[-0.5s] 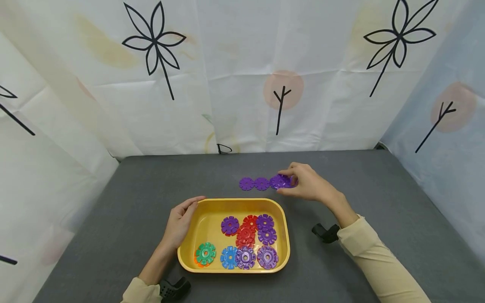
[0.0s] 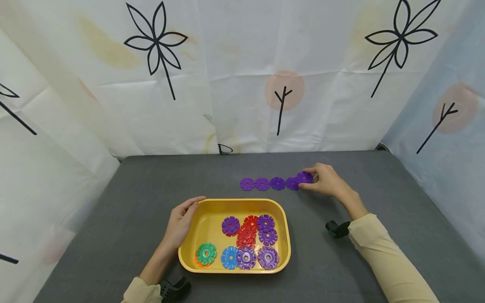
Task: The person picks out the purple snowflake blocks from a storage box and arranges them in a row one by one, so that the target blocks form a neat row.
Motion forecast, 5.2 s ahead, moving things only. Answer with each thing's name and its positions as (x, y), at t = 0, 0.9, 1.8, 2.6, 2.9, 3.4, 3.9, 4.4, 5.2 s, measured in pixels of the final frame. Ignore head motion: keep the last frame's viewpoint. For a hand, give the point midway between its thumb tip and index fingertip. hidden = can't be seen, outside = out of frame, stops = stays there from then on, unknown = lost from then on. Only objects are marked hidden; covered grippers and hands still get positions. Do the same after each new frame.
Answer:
right hand: (302, 179) (308, 185) (301, 185) (276, 179) (256, 186) (224, 208) (219, 229) (222, 235) (221, 239)

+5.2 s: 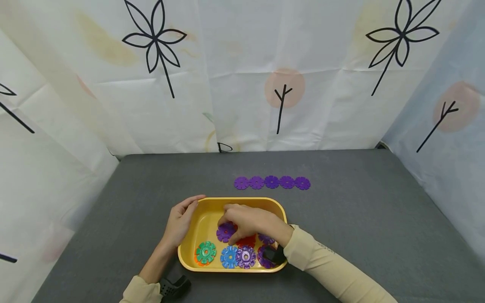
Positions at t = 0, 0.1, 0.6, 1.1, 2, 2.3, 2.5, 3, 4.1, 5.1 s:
purple snowflake block: (226, 232) (226, 232) (225, 232) (224, 226) (238, 206) (253, 195) (263, 189) (292, 177) (320, 182) (315, 183)
right hand: (221, 238) (221, 238) (220, 236) (218, 231) (234, 211) (250, 198) (260, 193) (289, 179) (317, 184) (311, 183)

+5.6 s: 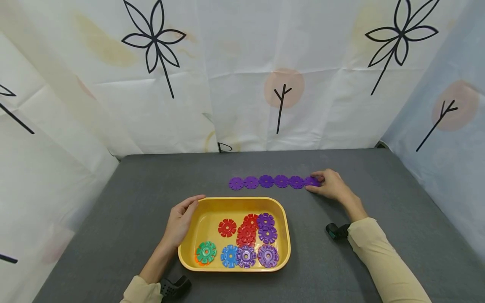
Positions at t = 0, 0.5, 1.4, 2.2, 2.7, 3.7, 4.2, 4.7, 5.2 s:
purple snowflake block: (246, 257) (246, 257) (246, 257) (246, 256) (245, 253) (246, 244) (248, 231) (269, 204) (295, 185)
right hand: (309, 182) (295, 179) (245, 235) (239, 263) (240, 260) (238, 250) (242, 234) (262, 207) (291, 185)

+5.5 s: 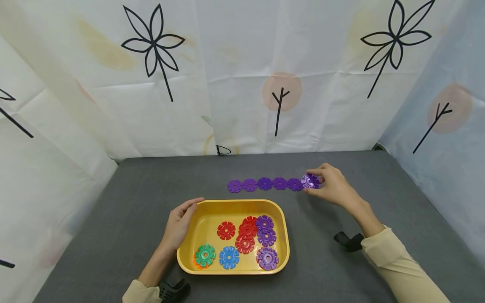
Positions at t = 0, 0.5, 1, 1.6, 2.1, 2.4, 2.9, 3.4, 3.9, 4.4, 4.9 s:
purple snowflake block: (310, 182) (327, 182) stops
purple snowflake block: (267, 258) (267, 258) (267, 258) (267, 258) (267, 258) (267, 258) (267, 258) (267, 258) (267, 258) (264, 256) (253, 243)
right hand: (305, 183) (322, 184) (323, 184) (324, 185) (323, 185) (323, 184) (306, 181) (274, 199) (253, 250) (257, 265) (244, 250)

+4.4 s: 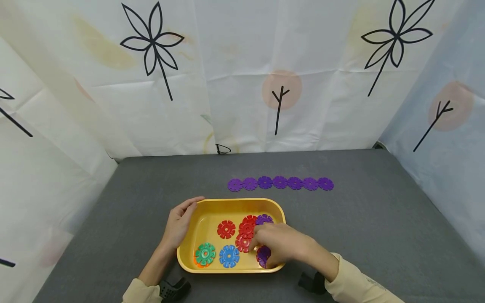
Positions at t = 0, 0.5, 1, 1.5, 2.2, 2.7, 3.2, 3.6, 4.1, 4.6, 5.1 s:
purple snowflake block: (264, 255) (253, 242) (253, 242) (252, 238) (258, 229) (277, 203) (305, 183) (328, 179) (344, 182) stops
right hand: (257, 264) (244, 249) (244, 249) (245, 245) (251, 234) (270, 207) (299, 185) (323, 181) (341, 182) stops

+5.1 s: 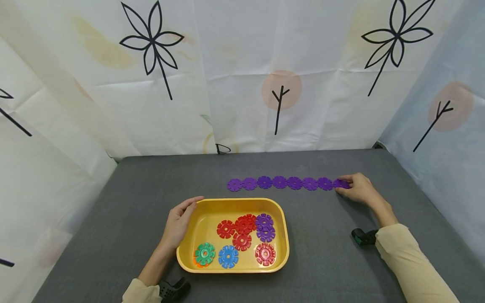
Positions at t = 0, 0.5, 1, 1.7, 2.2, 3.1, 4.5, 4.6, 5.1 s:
purple snowflake block: (265, 233) (265, 233) (265, 233) (265, 233) (265, 233) (257, 227) (247, 231) stops
right hand: (338, 185) (336, 184) (333, 185) (294, 180) (260, 208) (243, 231) (242, 236) stops

